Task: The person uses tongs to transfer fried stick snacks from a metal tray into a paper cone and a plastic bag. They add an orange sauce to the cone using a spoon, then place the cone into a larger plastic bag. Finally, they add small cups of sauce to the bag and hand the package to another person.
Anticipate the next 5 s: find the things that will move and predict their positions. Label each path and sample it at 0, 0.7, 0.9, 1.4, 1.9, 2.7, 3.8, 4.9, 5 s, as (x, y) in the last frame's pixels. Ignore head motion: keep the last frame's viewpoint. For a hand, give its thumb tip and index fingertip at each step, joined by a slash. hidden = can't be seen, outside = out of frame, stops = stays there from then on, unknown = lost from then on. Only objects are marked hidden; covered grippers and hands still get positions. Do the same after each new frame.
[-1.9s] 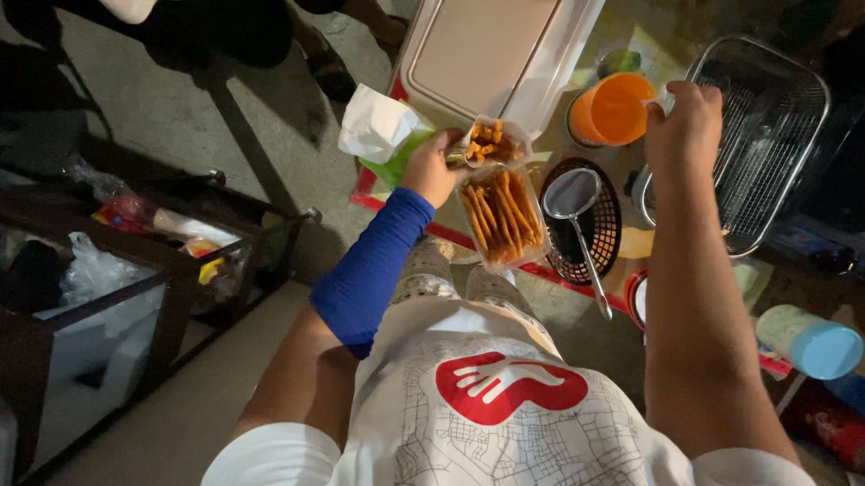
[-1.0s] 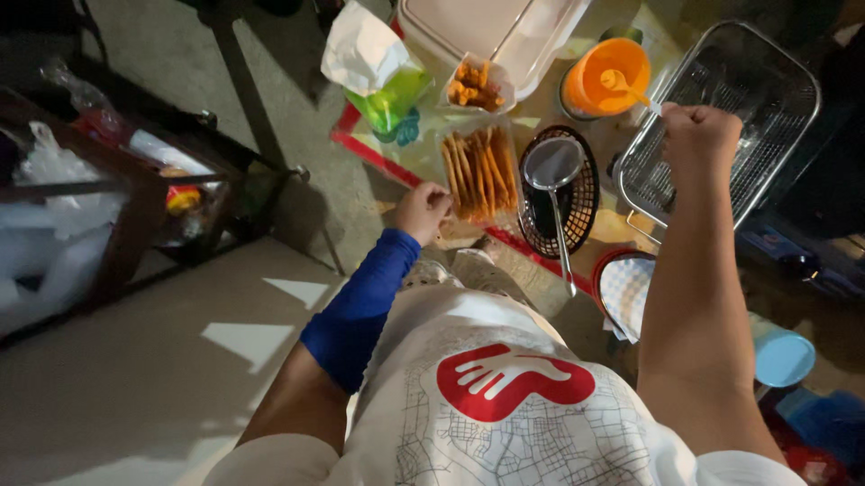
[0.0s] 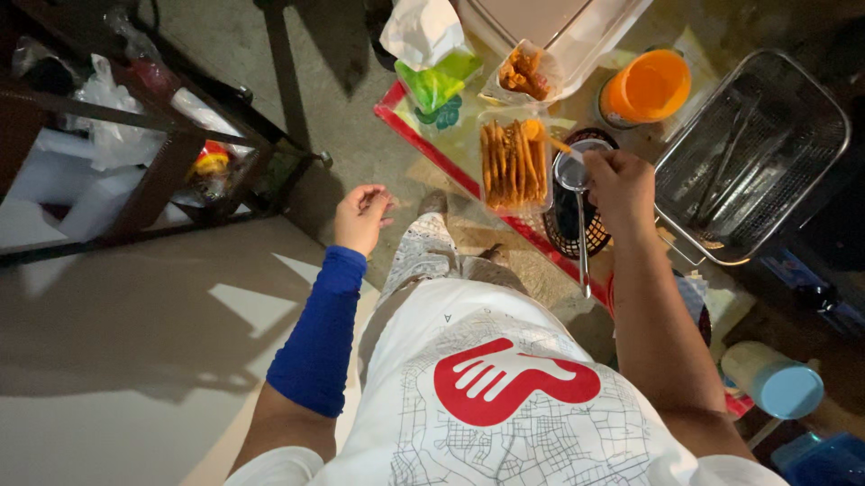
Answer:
small plastic spoon coated in orange powder: (557, 143) (552, 192) (548, 201) (521, 183) (527, 142) (539, 204) (528, 104) hidden hidden
left hand: (384, 196)/(384, 190) (394, 190)/(395, 183) (394, 190)/(395, 184) (377, 193)/(379, 185) (372, 195)/(373, 189) (383, 188)/(384, 182) (348, 208)/(350, 202) (116, 248)/(99, 245) (94, 236)/(80, 234)
right hand: (584, 157)/(581, 170) (590, 197)/(590, 208) (590, 207)/(592, 216) (561, 182)/(564, 192) (564, 147)/(566, 152) (578, 204)/(582, 211) (561, 131)/(570, 134) (407, 210)/(416, 219) (380, 213)/(389, 217)

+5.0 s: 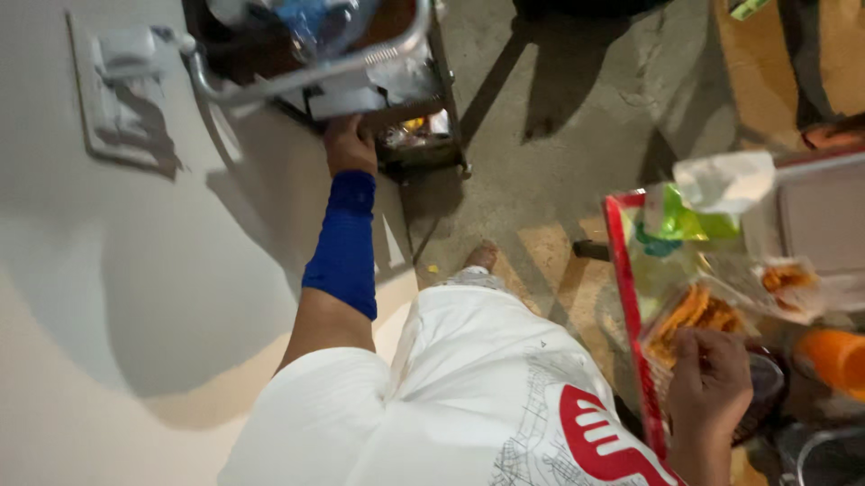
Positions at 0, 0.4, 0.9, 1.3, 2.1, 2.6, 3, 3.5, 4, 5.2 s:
left hand: (365, 129)/(357, 118) (342, 98)/(331, 91) (337, 89)/(325, 83) (371, 109)/(357, 97) (356, 79)/(345, 68) (355, 73)/(347, 63) (353, 69)/(347, 59) (344, 72)/(340, 62) (336, 70)/(335, 59) (342, 126)/(334, 123)
right hand: (684, 337)/(684, 343) (627, 293)/(635, 277) (596, 283)/(606, 266) (594, 282)/(602, 265) (594, 286)/(604, 270) (597, 290)/(606, 273) (601, 291)/(611, 275) (601, 288)/(612, 275) (594, 294)/(602, 282) (427, 144)/(429, 131)

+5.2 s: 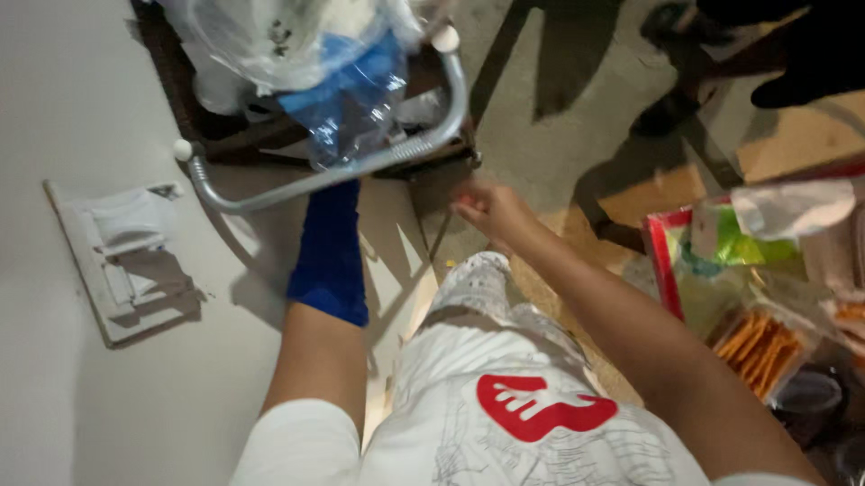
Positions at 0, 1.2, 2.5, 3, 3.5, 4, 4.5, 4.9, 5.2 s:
clear rectangular plastic lid: hidden hidden (417, 139) (690, 346) (701, 286) (720, 314) (784, 356) hidden hidden
left hand: (364, 180)/(355, 177) (365, 165)/(360, 163) (423, 193)/(423, 185) (617, 370)/(646, 367) (643, 269)/(647, 257) (630, 271)/(632, 256) (717, 334)/(734, 322) (845, 269)/outside (678, 197)/(702, 157)
right hand: (456, 210)/(457, 194) (392, 174)/(388, 136) (494, 217)/(496, 201) (748, 367)/(729, 342) (716, 323)/(739, 317) (758, 368)/(801, 367) (744, 410)/(801, 388) (725, 348)/(800, 314) (731, 267)/(738, 257)

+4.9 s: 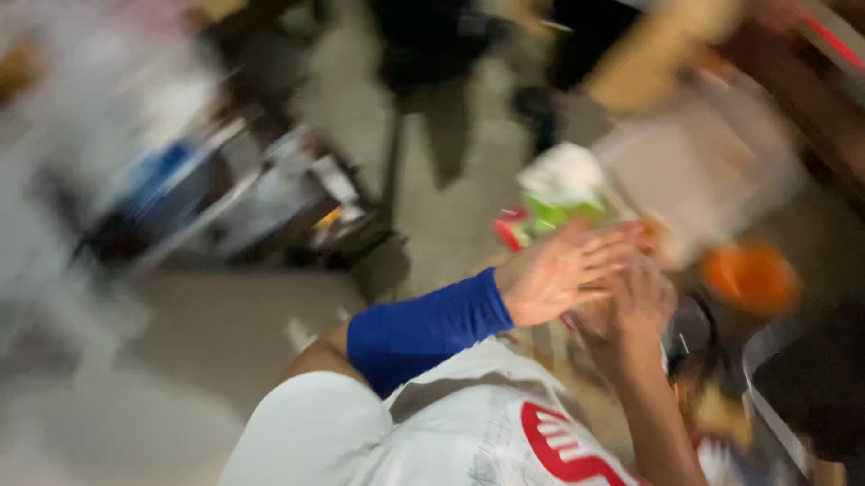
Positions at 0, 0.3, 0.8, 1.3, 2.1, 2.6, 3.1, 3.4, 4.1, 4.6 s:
white plastic carrier bag: (92, 108) (92, 108) (92, 108) (92, 108) (440, 3) (541, 117) (675, 202) (717, 321) outside outside
left hand: (575, 218)/(627, 226) (437, 196)/(444, 168) (200, 152)/(101, 132) (362, 179)/(357, 154) (132, 73)/(116, 59) (308, 90)/outside (142, 31)/(86, 23) (250, 99)/(211, 72) (695, 433)/(692, 450) outside/(662, 484)
right hand: (577, 318)/(607, 271) (540, 248)/(539, 239) (400, 127)/(398, 111) (192, 22)/(155, 31) outside (659, 100)/(654, 101) (721, 216)/(722, 210) (784, 308)/(790, 299) outside outside

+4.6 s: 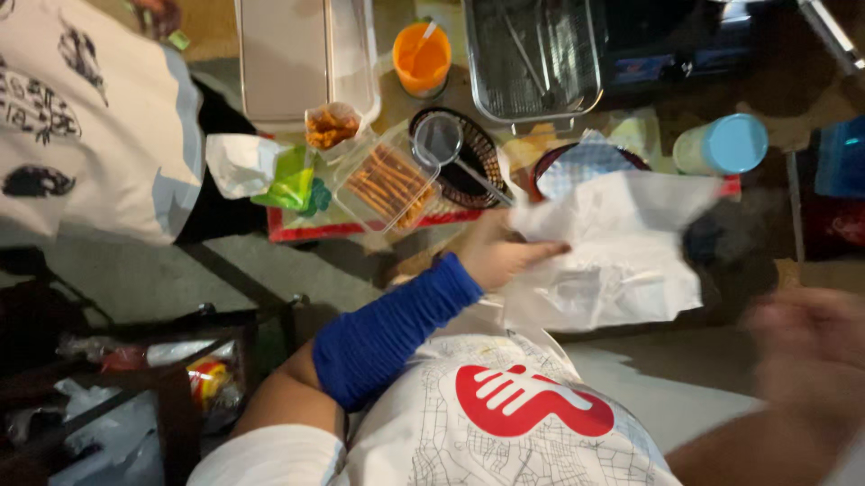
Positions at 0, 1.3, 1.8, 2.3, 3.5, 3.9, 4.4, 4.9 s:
clear plastic tub of fried sticks: (389, 185) (389, 185) (389, 185) (389, 185) (426, 172) (433, 193) (432, 195) (419, 193)
clear rectangular plastic lid: (387, 178) (387, 178) (387, 178) (387, 178) (425, 165) (426, 188) (422, 193) (413, 186)
white plastic carrier bag: (611, 250) (508, 244) (524, 229) (477, 253) (357, 264) (366, 253) (402, 194) (410, 202)
left hand: (560, 250)/(564, 239) (436, 203)/(445, 183) (442, 210)/(441, 189) (412, 280)/(417, 261) (315, 300)/(295, 264) (318, 283)/(303, 245) (380, 198)/(380, 169) (363, 179)/(378, 182)
right hand: (735, 303)/(754, 289) (564, 287)/(569, 276) (616, 224)/(585, 217) (523, 221)/(516, 218) (475, 197)/(465, 192) (503, 207)/(488, 206) (511, 186)/(507, 196) (476, 186)/(476, 190)

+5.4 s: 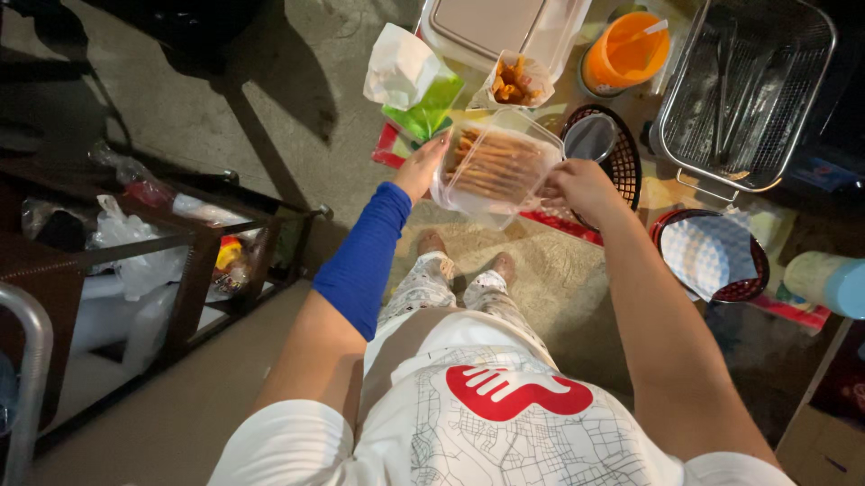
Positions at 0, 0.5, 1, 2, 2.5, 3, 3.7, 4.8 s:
clear plastic tub of fried sticks: (495, 166) (491, 164) (497, 163) (489, 167) (479, 158) stops
clear rectangular plastic lid: (503, 165) (513, 161) (584, 220) (575, 227) (548, 230) (534, 211) (530, 198) (591, 200)
white plastic carrier bag: (487, 182) (490, 174) (495, 172) (505, 166) (505, 159) (493, 159) (496, 151) (503, 148)
left hand: (442, 145)/(450, 136) (440, 153)/(443, 139) (438, 159)/(443, 131) (438, 164)/(451, 128) (437, 162)/(451, 126) (435, 155)/(454, 116) (433, 135)/(431, 113) (429, 144)/(417, 126)
right hand: (555, 177)/(545, 179) (554, 181)/(559, 174) (552, 188)/(542, 193) (570, 161)/(575, 163) (547, 172)/(549, 168) (536, 174)/(535, 172) (547, 158)/(557, 146) (617, 131)/(615, 130)

